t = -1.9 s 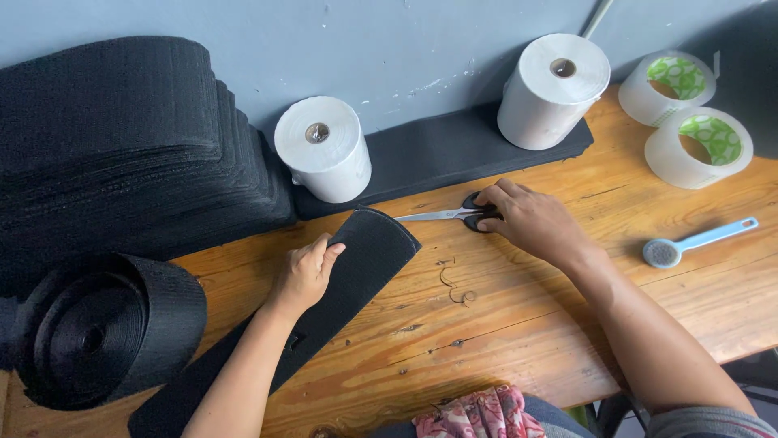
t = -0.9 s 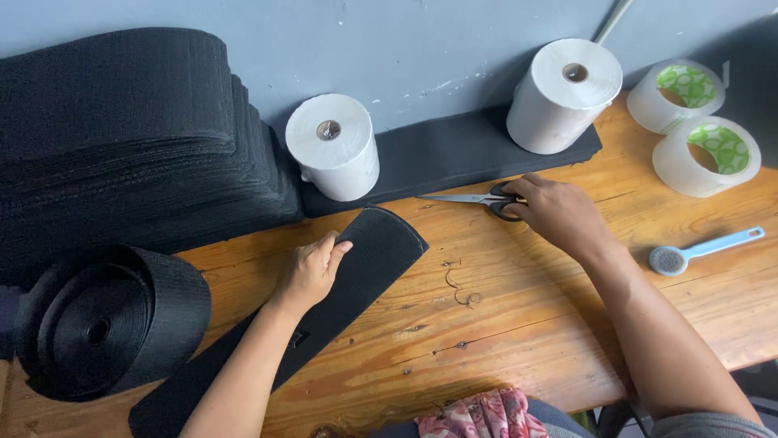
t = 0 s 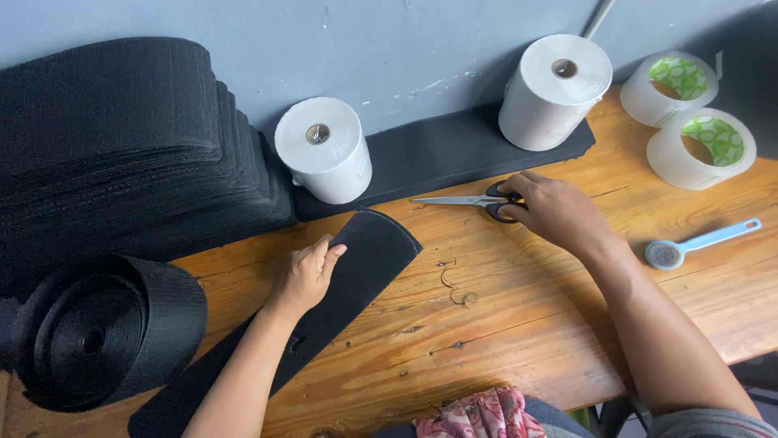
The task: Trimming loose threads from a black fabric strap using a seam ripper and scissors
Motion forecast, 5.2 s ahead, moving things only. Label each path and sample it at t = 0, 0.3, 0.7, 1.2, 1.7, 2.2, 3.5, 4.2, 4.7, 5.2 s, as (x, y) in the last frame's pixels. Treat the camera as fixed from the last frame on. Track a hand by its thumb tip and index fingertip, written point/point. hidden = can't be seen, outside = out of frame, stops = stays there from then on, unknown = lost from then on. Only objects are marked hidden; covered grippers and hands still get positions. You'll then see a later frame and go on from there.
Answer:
black-handled scissors: (474, 201) (475, 199) (462, 203) (465, 199) (455, 202) (455, 200) (458, 201) (443, 204) (437, 201) (433, 216)
left hand: (342, 249)/(334, 248) (342, 248)/(334, 247) (342, 249)/(334, 249) (343, 250)/(335, 249) (334, 243)/(321, 258) (317, 237)/(317, 246) (320, 239)/(322, 239) (325, 236)/(316, 258) (328, 237)/(316, 259) (341, 245)/(329, 255)
right hand: (502, 213)/(506, 192) (503, 213)/(509, 192) (488, 215)/(492, 197) (493, 211)/(495, 191) (481, 214)/(484, 194) (480, 212)/(482, 192) (485, 210)/(487, 190) (468, 215)/(469, 197) (463, 210)/(463, 192) (462, 223)/(462, 206)

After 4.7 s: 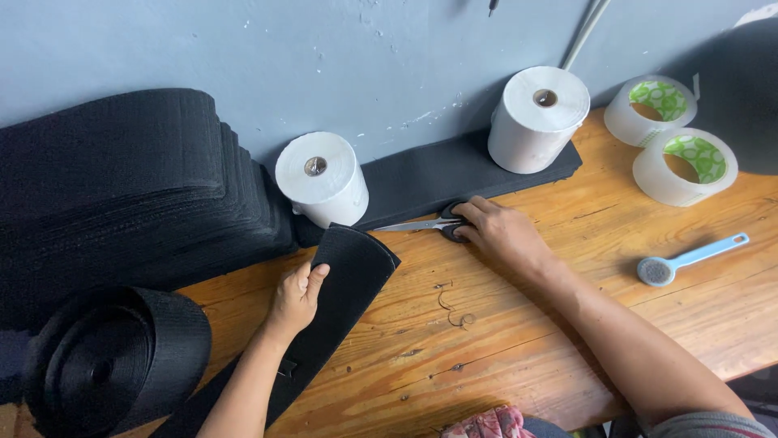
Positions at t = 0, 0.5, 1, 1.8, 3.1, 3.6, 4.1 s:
black-handled scissors: (432, 224) (428, 239) (430, 255) (427, 257) (456, 234) (463, 229) (445, 237)
left hand: (327, 262)/(316, 284) (339, 270)/(328, 279) (350, 276)/(340, 277) (348, 278)/(334, 286) (329, 262)/(320, 279) (313, 260)/(311, 277) (311, 255)/(316, 269)
right hand: (457, 232)/(456, 215) (456, 245)/(455, 228) (410, 280)/(415, 281) (442, 252)/(447, 245) (484, 243)/(485, 222) (487, 245)/(493, 219) (472, 253)/(474, 225)

